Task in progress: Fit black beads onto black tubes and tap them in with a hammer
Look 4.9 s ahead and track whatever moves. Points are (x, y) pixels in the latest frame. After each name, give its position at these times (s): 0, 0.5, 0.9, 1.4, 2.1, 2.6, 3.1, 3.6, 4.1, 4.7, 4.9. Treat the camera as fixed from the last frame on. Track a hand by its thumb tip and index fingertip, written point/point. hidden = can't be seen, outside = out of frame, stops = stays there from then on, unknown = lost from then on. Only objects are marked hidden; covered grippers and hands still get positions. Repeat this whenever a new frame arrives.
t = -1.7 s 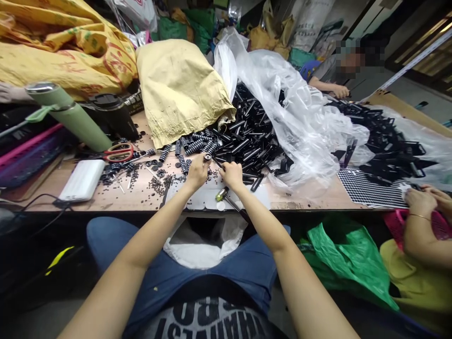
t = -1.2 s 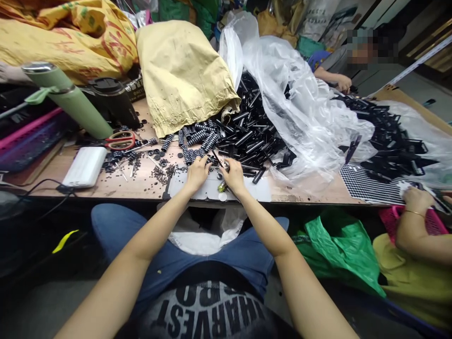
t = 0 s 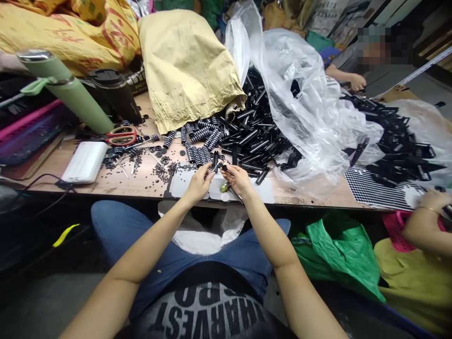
black beaded strip: (210, 172) (210, 183) (210, 184) (208, 184) (206, 180) (207, 182) (200, 174) (206, 174) (205, 176) (201, 172) (198, 173)
left hand: (212, 174)/(215, 167) (215, 183)/(220, 179) (214, 184)/(219, 180) (212, 185)/(216, 178) (214, 177)/(215, 177) (216, 181)/(213, 171) (209, 171)/(207, 171) (213, 175)/(212, 173) (212, 176)/(211, 167) (207, 170)/(208, 165) (204, 172)/(205, 166)
right hand: (226, 166)/(227, 167) (225, 168)/(226, 170) (225, 170)/(225, 172) (223, 174)/(221, 172) (220, 165)/(221, 167) (218, 170)/(216, 169) (220, 162)/(218, 157) (214, 172)/(212, 167) (215, 175)/(207, 170) (206, 166)/(208, 163) (203, 167)/(204, 164)

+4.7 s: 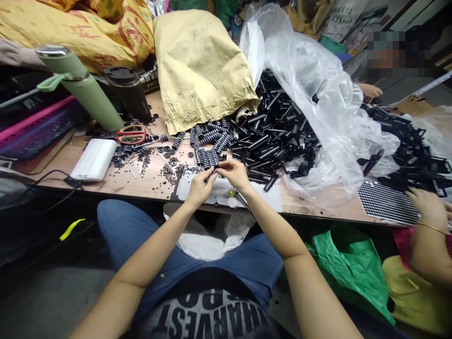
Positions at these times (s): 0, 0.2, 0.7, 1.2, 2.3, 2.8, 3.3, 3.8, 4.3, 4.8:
black beaded strip: (210, 176) (207, 177) (187, 174) (171, 169) (197, 172) (206, 175) (198, 172) (196, 172) (211, 177) (215, 181)
left hand: (217, 175)/(218, 169) (213, 176)/(214, 170) (193, 173)/(194, 166) (176, 167)/(176, 163) (203, 172)/(203, 168) (212, 176)/(214, 169) (202, 173)/(201, 164) (200, 169)/(202, 164) (216, 178)/(217, 167) (220, 182)/(219, 167)
right hand: (216, 170)/(217, 167) (213, 171)/(213, 168) (194, 170)/(193, 168) (182, 154)/(181, 154) (220, 158)/(218, 157) (214, 171)/(209, 168) (209, 161)/(205, 161) (227, 145)/(223, 147) (219, 169)/(217, 167) (220, 181)/(215, 175)

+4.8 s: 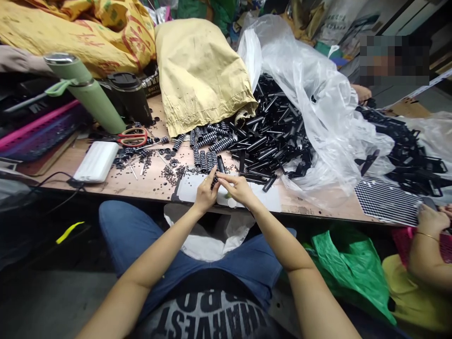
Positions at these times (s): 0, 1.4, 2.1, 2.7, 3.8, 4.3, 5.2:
small hammer with yellow-green face: (237, 200) (237, 200) (237, 200) (244, 202) (228, 197) (254, 201) (254, 201)
black beaded strip: (214, 182) (215, 192) (220, 192) (221, 189) (214, 195) hidden hidden
black plastic tube: (221, 165) (220, 192) (223, 191) (223, 189) (216, 195) hidden hidden
black beaded strip: (211, 161) (211, 161) (211, 161) (211, 161) (211, 161) (214, 162) (217, 182)
black plastic tube: hidden hidden hidden hidden hidden (251, 177) (230, 176)
left hand: (220, 183)/(218, 169) (218, 174)/(223, 173) (228, 182)/(227, 177) (217, 193)/(225, 187) (225, 197)/(225, 185) (218, 165)/(219, 167) (226, 167)/(227, 170)
right hand: (219, 181)/(214, 176) (213, 214)/(223, 172) (215, 202)/(225, 174) (252, 207)/(259, 207) (232, 211)/(232, 213) (250, 179)/(250, 177) (222, 191)/(234, 158)

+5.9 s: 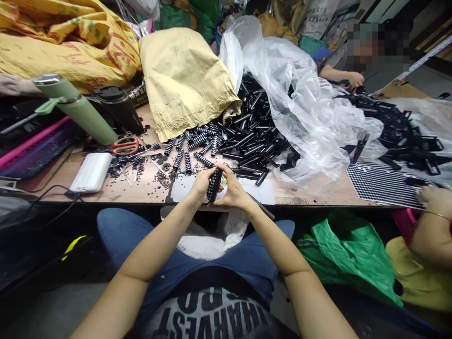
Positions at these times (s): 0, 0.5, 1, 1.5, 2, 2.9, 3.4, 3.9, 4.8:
small hammer with yellow-green face: (244, 194) (244, 194) (244, 194) (244, 194) (232, 187) (228, 192) stops
black beaded strip: hidden (203, 160) (203, 160) (203, 160) (203, 160) (203, 160) (207, 161) (203, 184) (204, 204)
black plastic tube: hidden hidden hidden hidden hidden (239, 171) (217, 163) (218, 185) (209, 201)
left hand: (217, 167)/(219, 172) (215, 173)/(217, 179) (215, 173)/(217, 179) (215, 187)/(219, 176) (209, 189)/(216, 181) (206, 163)/(211, 157) (218, 159)/(213, 162) (210, 169)/(212, 168) (210, 182)/(214, 185)
right hand: (210, 205)/(218, 165) (207, 208)/(215, 171) (209, 205)/(215, 172) (219, 194)/(223, 175) (237, 194)/(238, 199) (238, 171)/(237, 171) (219, 166)/(219, 164) (214, 202)/(216, 164) (205, 218)/(208, 181)

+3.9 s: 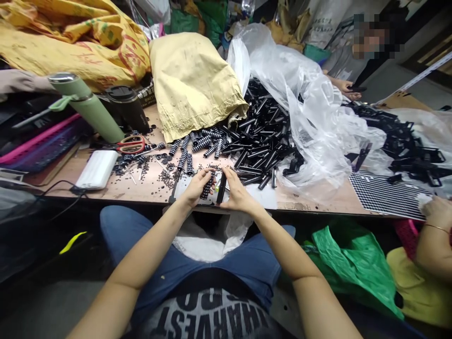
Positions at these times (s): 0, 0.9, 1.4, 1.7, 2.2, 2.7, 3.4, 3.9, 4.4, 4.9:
small hammer with yellow-green face: (232, 195) (232, 195) (233, 193) (237, 189) (240, 183) (218, 187) (212, 182) (229, 192) stops
black beaded strip: (208, 186) (208, 206) (206, 186) (210, 187) (211, 186) (207, 189) (202, 183) hidden hidden hidden
black plastic tube: (222, 187) (213, 203) (209, 184) (214, 186) (215, 185) (209, 190) (205, 182) hidden hidden hidden
black beaded strip: (189, 163) (189, 163) (189, 163) (189, 163) (189, 163) (189, 163) (189, 163) (188, 161) (206, 174) (203, 183)
black plastic tube: hidden hidden hidden hidden hidden hidden hidden (242, 172) (217, 169) (217, 182)
left hand: (215, 171)/(216, 170) (215, 184)/(218, 187) (206, 193)/(212, 183) (209, 190)/(214, 183) (210, 191)/(217, 181) (227, 199)/(221, 180) (219, 186)/(221, 178) (196, 157)/(190, 152) (216, 165)/(213, 167) (212, 167)/(213, 167)
right hand: (217, 204)/(221, 167) (208, 220)/(212, 183) (224, 201)/(230, 185) (243, 197)/(244, 202) (246, 198)/(243, 205) (228, 204)/(225, 207) (222, 192)/(224, 197) (243, 174)/(242, 171) (217, 170)/(221, 170) (214, 199)/(214, 164)

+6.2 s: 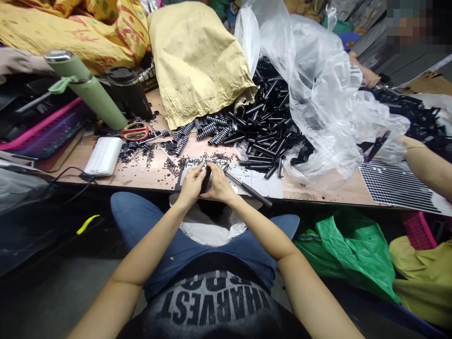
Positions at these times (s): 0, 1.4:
small hammer with yellow-green face: (241, 184) (237, 172)
black beaded strip: (203, 179) (221, 203)
black plastic tube: (206, 179) (221, 201)
left hand: (208, 171)/(208, 166) (223, 173)/(221, 171)
right hand: (199, 194)/(204, 162) (244, 184)/(246, 189)

